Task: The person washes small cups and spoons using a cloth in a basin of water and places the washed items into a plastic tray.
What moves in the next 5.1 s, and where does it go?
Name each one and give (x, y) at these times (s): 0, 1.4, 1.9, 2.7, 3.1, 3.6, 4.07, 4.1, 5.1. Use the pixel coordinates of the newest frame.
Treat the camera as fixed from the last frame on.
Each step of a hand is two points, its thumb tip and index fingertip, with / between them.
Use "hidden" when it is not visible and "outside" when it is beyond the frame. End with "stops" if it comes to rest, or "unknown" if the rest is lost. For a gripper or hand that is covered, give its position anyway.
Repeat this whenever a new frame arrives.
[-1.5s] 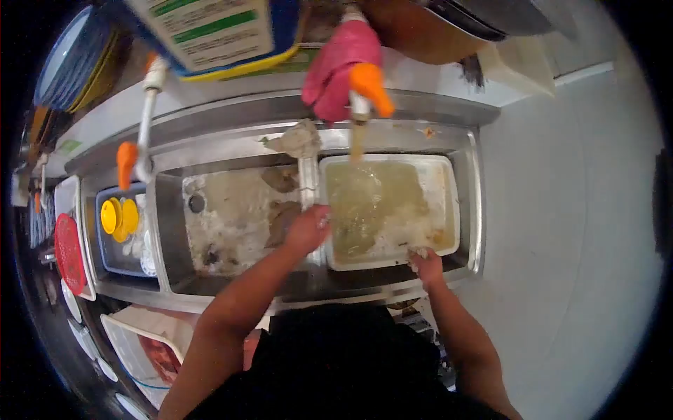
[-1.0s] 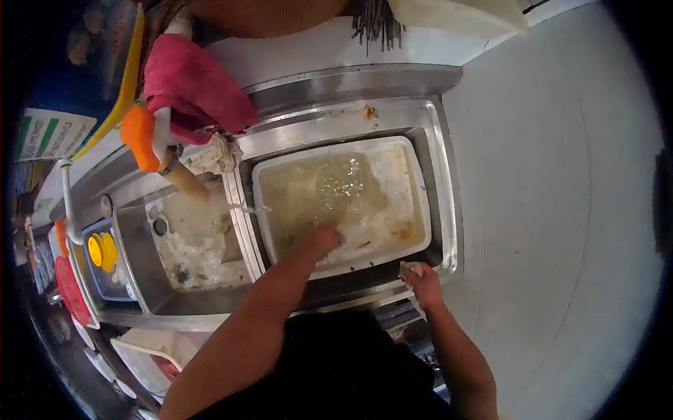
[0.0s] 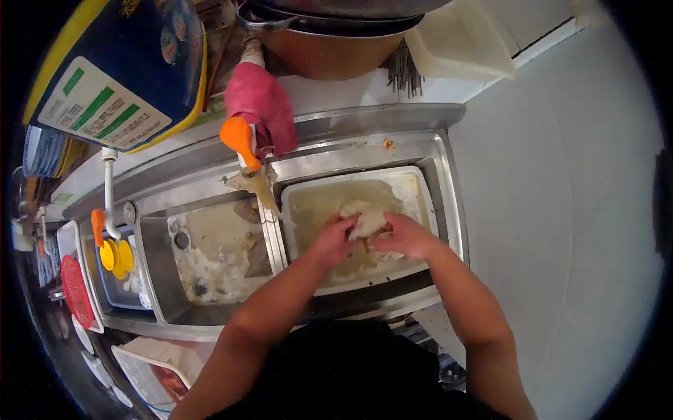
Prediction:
beige dishcloth: (365, 219) (353, 238) (390, 259) (378, 257) (380, 265) (385, 251) (323, 206) (323, 205) (298, 212)
small white bowl: hidden hidden hidden (343, 242) (348, 233) (329, 223) (274, 212) (273, 211) (262, 200)
left hand: (355, 215)/(361, 211) (347, 238)/(341, 234) (339, 218)/(331, 215) (343, 248)/(331, 244) (351, 248)/(338, 233) (324, 229)/(313, 224) (275, 223)/(265, 202) (268, 224)/(258, 200) (262, 194)/(271, 189)
right hand: (371, 243)/(369, 232) (375, 201)/(380, 193) (399, 247)/(397, 248) (386, 255)/(388, 250) (386, 262)/(390, 256) (396, 249)/(398, 245) (342, 196)/(338, 181) (340, 194)/(335, 180) (275, 239)/(272, 227)

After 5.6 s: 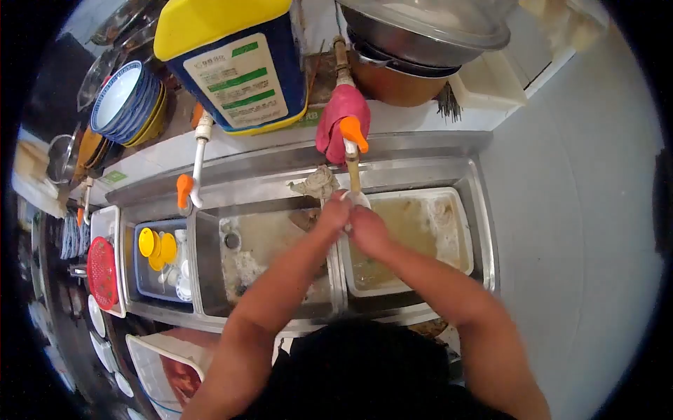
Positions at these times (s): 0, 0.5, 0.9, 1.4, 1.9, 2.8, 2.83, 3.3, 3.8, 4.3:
beige dishcloth: (355, 210) (373, 196) (336, 206) (353, 197) (368, 211) (365, 228) (367, 233) (411, 257) (385, 261) (437, 277)
small white bowl: (355, 204) (353, 219) (339, 215) (346, 208) (350, 212) (364, 212) (359, 210) (200, 250) (180, 290) hidden
left hand: (352, 201)/(344, 191) (337, 208)/(349, 209) (345, 227)/(351, 215) (340, 210)/(349, 205) (333, 194)/(346, 193) (363, 207)/(365, 201) (363, 215)/(363, 203) (196, 255)/(198, 256) (184, 298)/(180, 297) (361, 263)/(362, 251)
right hand: (356, 233)/(351, 227) (364, 199)/(361, 194) (333, 203)/(344, 192) (346, 191)/(349, 194) (361, 192)/(359, 191) (366, 238)/(362, 224) (375, 240)/(371, 226) (401, 263)/(405, 255) (371, 267)/(381, 257) (431, 267)/(433, 264)

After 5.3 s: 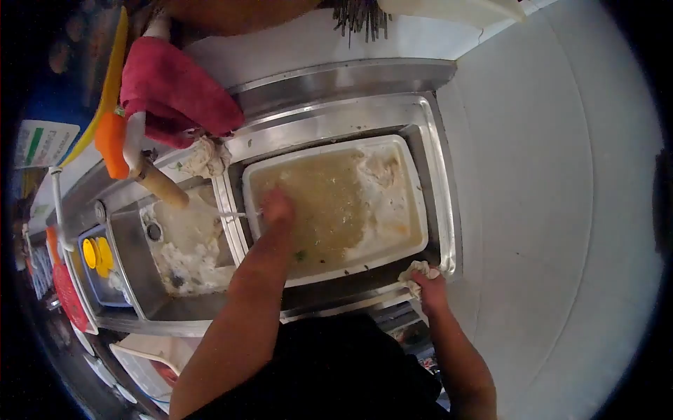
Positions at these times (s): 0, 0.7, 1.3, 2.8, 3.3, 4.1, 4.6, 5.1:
beige dishcloth: (416, 275) (388, 275) (230, 209) (219, 242) (289, 229) (295, 246) (366, 261) (437, 283)
white cup with blue pattern: hidden (298, 234) (209, 222) (222, 212) (205, 225) (117, 299) hidden hidden
left hand: (282, 195)/(276, 193) (301, 239)/(295, 228) (216, 248)/(219, 236) (206, 199)/(221, 187) (208, 236)/(194, 208) (117, 300)/(119, 299) (238, 256)/(231, 233) (297, 195)/(293, 192)
right hand: (415, 273)/(416, 268) (385, 269)/(386, 262) (206, 185)/(208, 184) (227, 249)/(211, 230) (291, 237)/(283, 217) (287, 254)/(293, 240) (378, 248)/(366, 246) (450, 275)/(438, 268)

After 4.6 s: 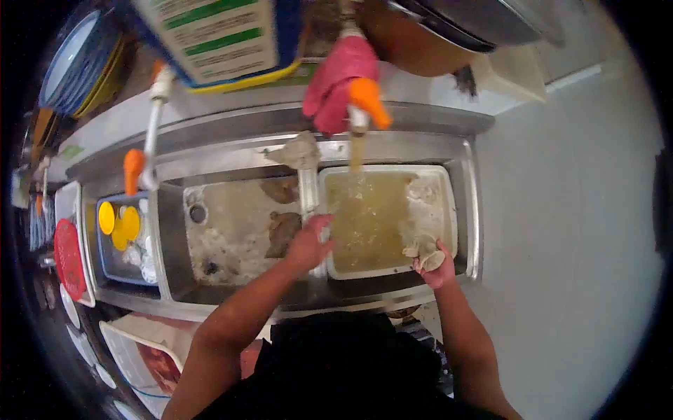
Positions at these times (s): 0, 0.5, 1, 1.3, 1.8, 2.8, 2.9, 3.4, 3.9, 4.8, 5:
beige dishcloth: (426, 253) (467, 280) (455, 265) (414, 210) (312, 190) (347, 200) (345, 199) (354, 202) (342, 192) (343, 210) (351, 208)
small white cup: hidden hidden hidden (379, 207) (309, 198) (343, 209) (337, 202) (342, 190) (338, 193) (339, 210) (352, 204)
left hand: (328, 238)/(325, 217) (351, 204)/(346, 201) (356, 208)/(351, 209) (365, 198)/(372, 199) (310, 192)/(322, 188) (333, 178)/(350, 186) (329, 173)/(347, 180) (330, 177)/(342, 169) (343, 174)/(348, 176) (345, 184)/(348, 189) (354, 182)/(354, 187)
right hand: (437, 242)/(427, 241) (477, 275)/(467, 270) (465, 253)/(453, 253) (419, 206)/(414, 196) (316, 187)/(322, 180) (354, 171)/(350, 174) (346, 181)/(351, 176) (353, 183)/(344, 178) (335, 214)/(335, 199) (348, 224)/(341, 215) (343, 226)/(342, 212)

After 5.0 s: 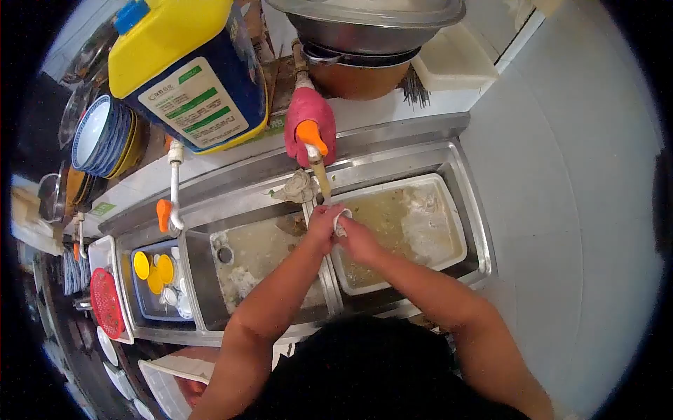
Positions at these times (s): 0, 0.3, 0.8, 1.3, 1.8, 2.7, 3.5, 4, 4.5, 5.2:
beige dishcloth: (342, 225) (386, 225) (392, 247) (350, 271) (234, 214) outside (428, 218) (418, 216) (444, 248) (431, 253)
small white cup: (342, 222) (333, 219) (339, 229) (176, 290) hidden hidden hidden hidden hidden hidden
left hand: (339, 203)/(343, 207) (323, 204)/(337, 208) (349, 241)/(336, 216) (176, 284)/(176, 293) (158, 276)/(149, 274) (108, 18)/outside (415, 220)/(426, 221) (413, 214)/(427, 220) (391, 231)/(384, 223) (406, 235)/(396, 224)
right hand: (338, 241)/(335, 229) (379, 227)/(383, 218) (388, 245)/(392, 236) (343, 257)/(343, 251) (247, 204)/(231, 202) outside (429, 213)/(419, 215) (422, 212)/(421, 205) (449, 231)/(442, 236) (438, 238)/(429, 241)

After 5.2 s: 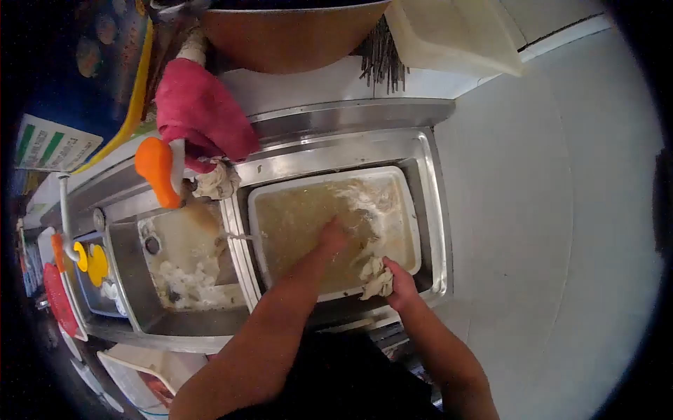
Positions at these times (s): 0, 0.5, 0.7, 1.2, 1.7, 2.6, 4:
beige dishcloth: (375, 277) (395, 291) (399, 284) (266, 218) (213, 237) (250, 248) (240, 244)
white cup with blue pattern: hidden hidden hidden (271, 244) (228, 231) (252, 231) (244, 227)
left hand: (351, 237)/(340, 220) (357, 252)/(354, 243) (358, 248)/(356, 239) (270, 267)/(273, 253) (219, 223)/(230, 216) (231, 217)/(245, 206) (230, 209)/(237, 203)
right hand: (386, 260)/(375, 261) (406, 274)/(393, 275) (413, 264)/(400, 264) (269, 211)/(272, 199) (211, 240)/(210, 227) (243, 232)/(242, 223) (237, 254)/(233, 242)

